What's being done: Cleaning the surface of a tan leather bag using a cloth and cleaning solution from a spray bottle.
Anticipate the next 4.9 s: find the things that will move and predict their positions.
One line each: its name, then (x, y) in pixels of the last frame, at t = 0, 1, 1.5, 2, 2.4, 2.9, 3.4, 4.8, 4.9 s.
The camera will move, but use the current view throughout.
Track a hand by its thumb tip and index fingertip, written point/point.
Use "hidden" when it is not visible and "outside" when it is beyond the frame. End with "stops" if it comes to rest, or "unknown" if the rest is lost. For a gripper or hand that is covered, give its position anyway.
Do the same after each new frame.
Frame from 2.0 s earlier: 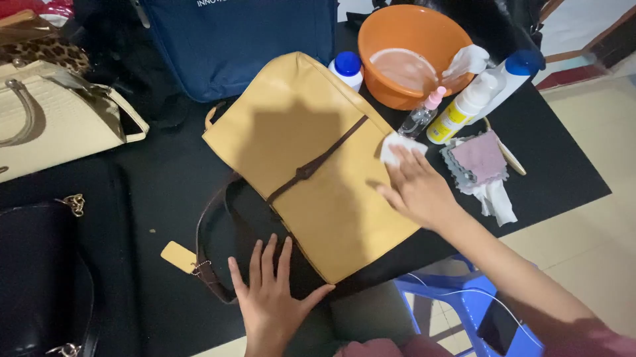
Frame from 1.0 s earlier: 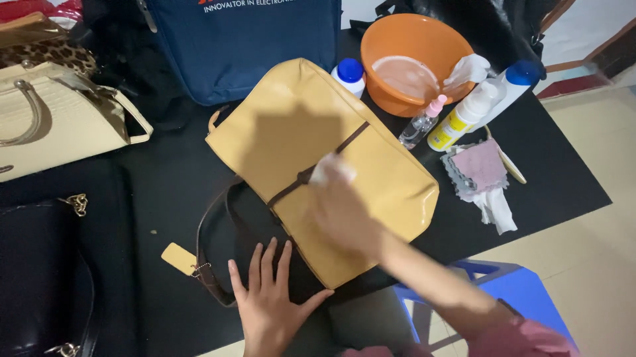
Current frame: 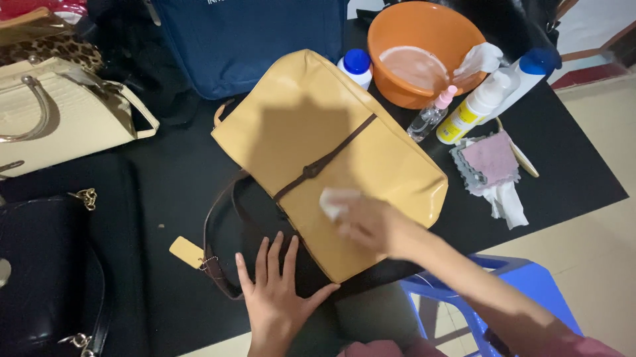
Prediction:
white wipe: (337, 202) (341, 242) (359, 173) (380, 149) (345, 159) (361, 149) (374, 131) (366, 139) (362, 146)
right hand: (339, 233)/(337, 228) (349, 296)/(345, 270) (338, 218)/(342, 189) (362, 181)/(368, 161) (313, 186)/(338, 165) (314, 167)/(344, 155) (324, 144)/(362, 130) (317, 153)/(351, 141) (314, 161)/(346, 150)

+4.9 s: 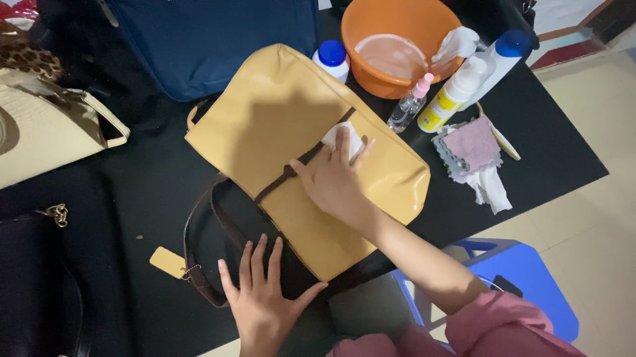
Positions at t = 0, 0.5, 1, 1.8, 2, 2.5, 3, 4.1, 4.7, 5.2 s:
white wipe: (343, 140) (354, 129) (355, 124) (330, 152) (353, 125) (344, 139) (331, 160) (286, 206) (379, 217) (333, 266)
right hand: (294, 159)/(327, 145) (303, 148)/(337, 139) (304, 143)/(341, 125) (287, 177)/(316, 165) (302, 144)/(339, 129) (297, 158)/(331, 145) (300, 189)/(316, 165) (288, 246)/(268, 214) (384, 254)/(362, 219) (341, 311)/(332, 278)

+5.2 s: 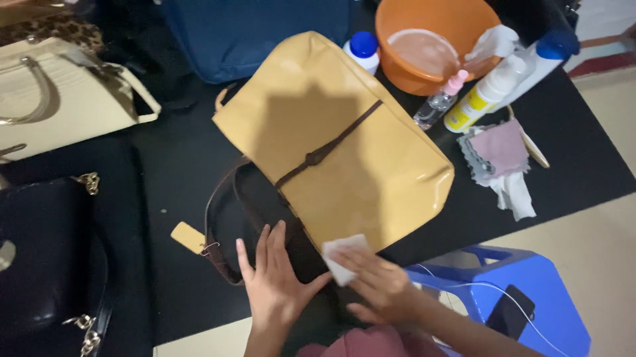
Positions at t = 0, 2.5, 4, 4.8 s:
white wipe: (345, 257) (384, 129) (311, 230) (337, 238)
right hand: (350, 301)/(343, 268) (363, 166)/(374, 138) (307, 276)/(296, 235) (335, 292)/(328, 244)

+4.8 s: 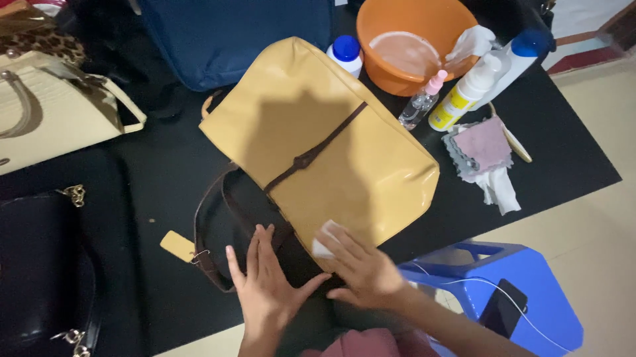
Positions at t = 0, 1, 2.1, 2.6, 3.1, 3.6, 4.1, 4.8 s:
white wipe: (327, 240) (427, 165) (431, 193) (390, 218) (371, 225) (319, 209) (353, 164) (313, 218)
right hand: (327, 293)/(319, 246) (361, 177)/(415, 150) (422, 230)/(418, 190) (377, 270)/(378, 224) (375, 265)/(363, 240) (333, 242)/(321, 213) (327, 196)/(335, 163) (307, 256)/(299, 221)

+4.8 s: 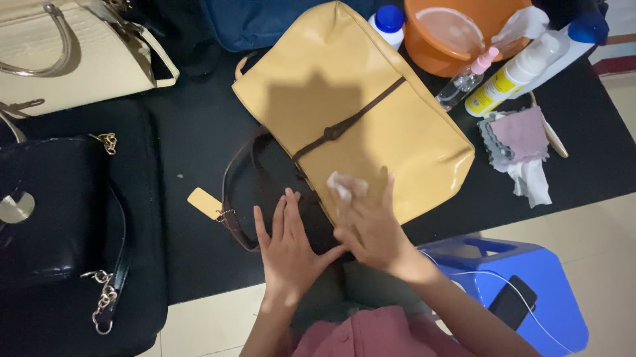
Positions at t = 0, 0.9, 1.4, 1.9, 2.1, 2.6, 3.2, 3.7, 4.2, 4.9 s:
white wipe: (346, 186) (407, 120) (384, 108) (389, 101) (399, 97) (398, 99) (317, 160) (346, 207) (397, 125) (450, 119)
right hand: (337, 223)/(331, 188) (372, 144)/(394, 114) (347, 125)/(373, 109) (350, 122)/(375, 117) (353, 113)/(381, 103) (356, 119)/(381, 102) (315, 200)/(300, 162) (360, 247)/(357, 235) (366, 178)/(379, 141) (398, 158)/(428, 118)

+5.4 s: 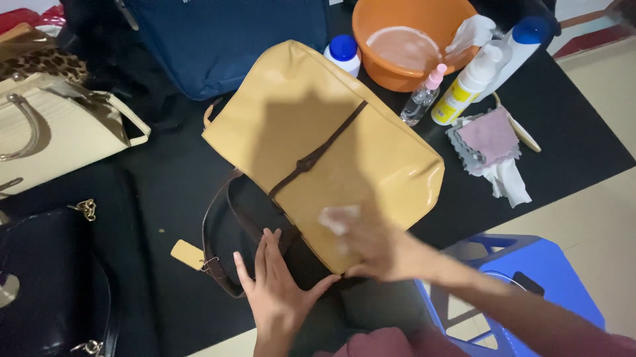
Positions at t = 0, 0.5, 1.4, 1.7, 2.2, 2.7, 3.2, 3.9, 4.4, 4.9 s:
white wipe: (339, 218) (326, 238) (515, 180) (509, 183) stops
pink cloth: (489, 136) (489, 136) (489, 136) (487, 131) (555, 117) (462, 109) (296, 194) (292, 204) (294, 207) (299, 218)
right hand: (349, 265)/(335, 233) (321, 293)/(316, 243) (538, 182)/(515, 168) (470, 151)/(482, 116) (596, 116)/(590, 111) (438, 147)/(448, 110) (283, 241)/(262, 210) (283, 242)/(270, 200) (296, 236)/(272, 211) (307, 239)/(281, 230)

